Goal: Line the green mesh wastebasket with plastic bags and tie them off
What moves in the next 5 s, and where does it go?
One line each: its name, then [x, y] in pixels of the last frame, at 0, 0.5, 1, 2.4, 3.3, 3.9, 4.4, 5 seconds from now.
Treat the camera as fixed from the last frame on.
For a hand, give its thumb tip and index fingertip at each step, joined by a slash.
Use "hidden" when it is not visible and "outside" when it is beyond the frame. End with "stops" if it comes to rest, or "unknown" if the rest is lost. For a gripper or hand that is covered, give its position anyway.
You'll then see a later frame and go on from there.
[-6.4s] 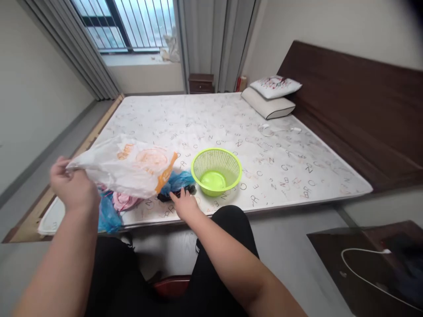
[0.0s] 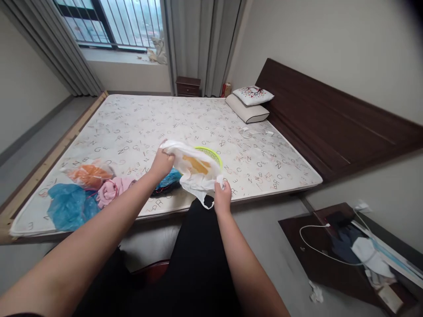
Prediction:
white plastic bag with orange print: [194, 167] [198, 176] [172, 195] [168, 201] [173, 212] [171, 215] [173, 224] [169, 215]
green mesh wastebasket: [210, 158] [210, 158] [210, 158] [168, 190] [172, 214] [172, 217] [170, 224] [171, 217]
left hand: [174, 155]/[173, 144] [188, 185]/[189, 179] unknown
right hand: [215, 182]/[215, 184] [212, 177]/[217, 171] [195, 189]/[196, 189] [201, 195]/[197, 183] [193, 180]/[194, 185] [189, 186]/[190, 186] [193, 201]/[189, 190] [191, 200]/[186, 191]

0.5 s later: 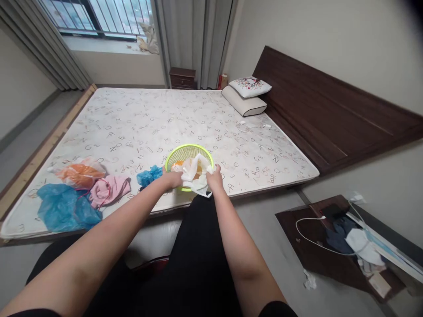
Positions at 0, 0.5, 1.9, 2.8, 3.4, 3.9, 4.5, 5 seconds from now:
white plastic bag with orange print: [194, 173] [166, 193] [163, 200] [168, 210] [167, 213] [168, 223] [165, 213] [163, 211]
green mesh wastebasket: [188, 164] [188, 164] [167, 186] [170, 211] [169, 213] [168, 221] [164, 215] [165, 213]
right hand: [209, 173]/[213, 167] [190, 186]/[192, 186] [196, 192]/[192, 180] [188, 177]/[189, 182] [184, 183]/[186, 183] [188, 198]/[184, 187] stops

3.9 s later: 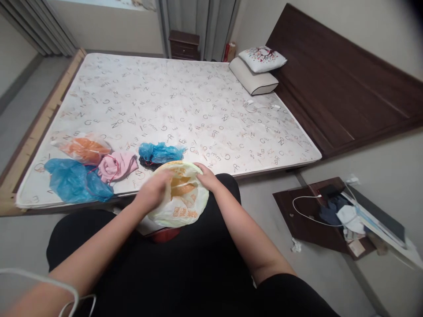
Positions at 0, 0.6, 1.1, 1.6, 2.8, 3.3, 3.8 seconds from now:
white plastic bag with orange print: [178, 195] [173, 188] [171, 186] [169, 187] [174, 181] [173, 188] [177, 186]
green mesh wastebasket: [177, 195] [173, 189] [174, 188] [175, 189] [172, 187] [174, 190] [177, 188]
left hand: [163, 182]/[168, 173] [183, 198]/[180, 186] [188, 192]/[183, 183] [190, 197]/[184, 182] unknown

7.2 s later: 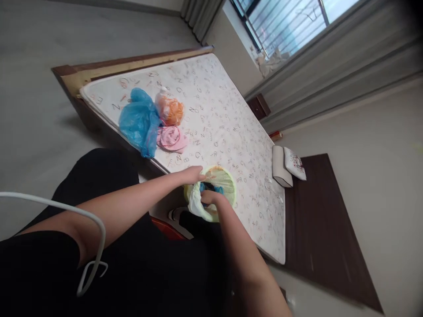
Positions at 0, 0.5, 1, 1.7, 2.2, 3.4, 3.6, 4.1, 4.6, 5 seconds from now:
white plastic bag with orange print: [210, 194] [211, 189] [211, 187] [210, 182] [221, 174] [217, 174] [217, 178] [213, 175] [209, 173] [219, 176]
green mesh wastebasket: [213, 192] [218, 193] [220, 192] [216, 187] [230, 179] stops
left hand: [203, 177]/[200, 175] [201, 166]/[197, 164] [200, 178]/[193, 178] [207, 160]/[210, 145] [204, 158]/[204, 135] [207, 155]/[201, 158] [208, 154]/[202, 155] [225, 160]/[219, 162] [216, 146]/[216, 147] [223, 164]/[228, 150]
right hand: [197, 200]/[198, 202] [247, 198]/[242, 201] [224, 201]/[217, 203] [235, 193]/[232, 193] [251, 190]/[254, 190] [234, 189]/[233, 184] [232, 191]/[229, 186] [217, 190]/[214, 184] [230, 188]/[231, 184] [240, 179]/[237, 179]

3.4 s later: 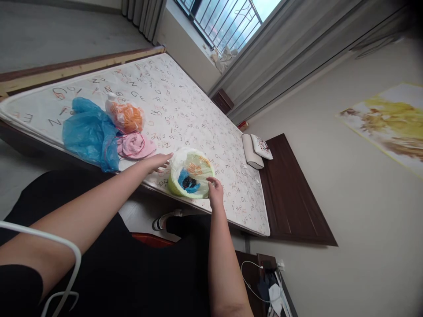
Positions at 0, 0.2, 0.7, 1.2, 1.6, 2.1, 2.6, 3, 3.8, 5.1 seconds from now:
white plastic bag with orange print: [191, 173] [191, 176] [186, 174] [182, 174] [191, 174] [200, 166] [199, 174] [200, 173] [198, 185] [192, 177]
crumpled blue and black plastic bundle: [189, 182] [189, 182] [189, 182] [189, 182] [189, 182] [192, 170] hidden hidden [201, 182] hidden
left hand: [176, 157]/[172, 161] [177, 155]/[173, 158] [191, 158]/[187, 161] [181, 146]/[182, 148] [192, 162]/[195, 148] [191, 177]/[200, 168] [182, 150]/[177, 135] [177, 137]/[174, 127] [201, 157]/[198, 168] [190, 143]/[189, 150]
right hand: [209, 183]/[208, 179] [207, 185]/[204, 182] [194, 188]/[190, 184] [205, 183]/[206, 179] [211, 172]/[209, 173] [228, 164]/[225, 165] [249, 170]/[247, 171] [253, 176]/[250, 178] [213, 165]/[217, 165] [201, 183]/[204, 183]

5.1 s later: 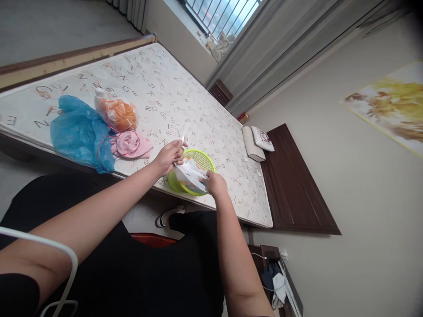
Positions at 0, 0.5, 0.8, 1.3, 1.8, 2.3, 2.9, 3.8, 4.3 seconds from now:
white plastic bag with orange print: [190, 174] [192, 178] [195, 181] [196, 183] [195, 185] [190, 183] [197, 179] [192, 183] [193, 186]
crumpled blue and black plastic bundle: hidden [200, 183] [198, 187] [192, 188] [193, 185] hidden hidden hidden hidden
left hand: [184, 139]/[184, 146] [199, 157]/[196, 165] [202, 169]/[200, 167] [201, 175]/[206, 171] [206, 181]/[207, 179] [205, 180]/[198, 182] [204, 172]/[203, 174] [200, 183]/[198, 183] [195, 182]/[202, 186]
right hand: [200, 180]/[203, 180] [205, 163]/[209, 157] [206, 161]/[207, 161] [215, 159]/[217, 161] [210, 158]/[207, 161] [201, 161]/[194, 161] [210, 171]/[210, 175] [201, 177]/[195, 170] [200, 167]/[194, 170]

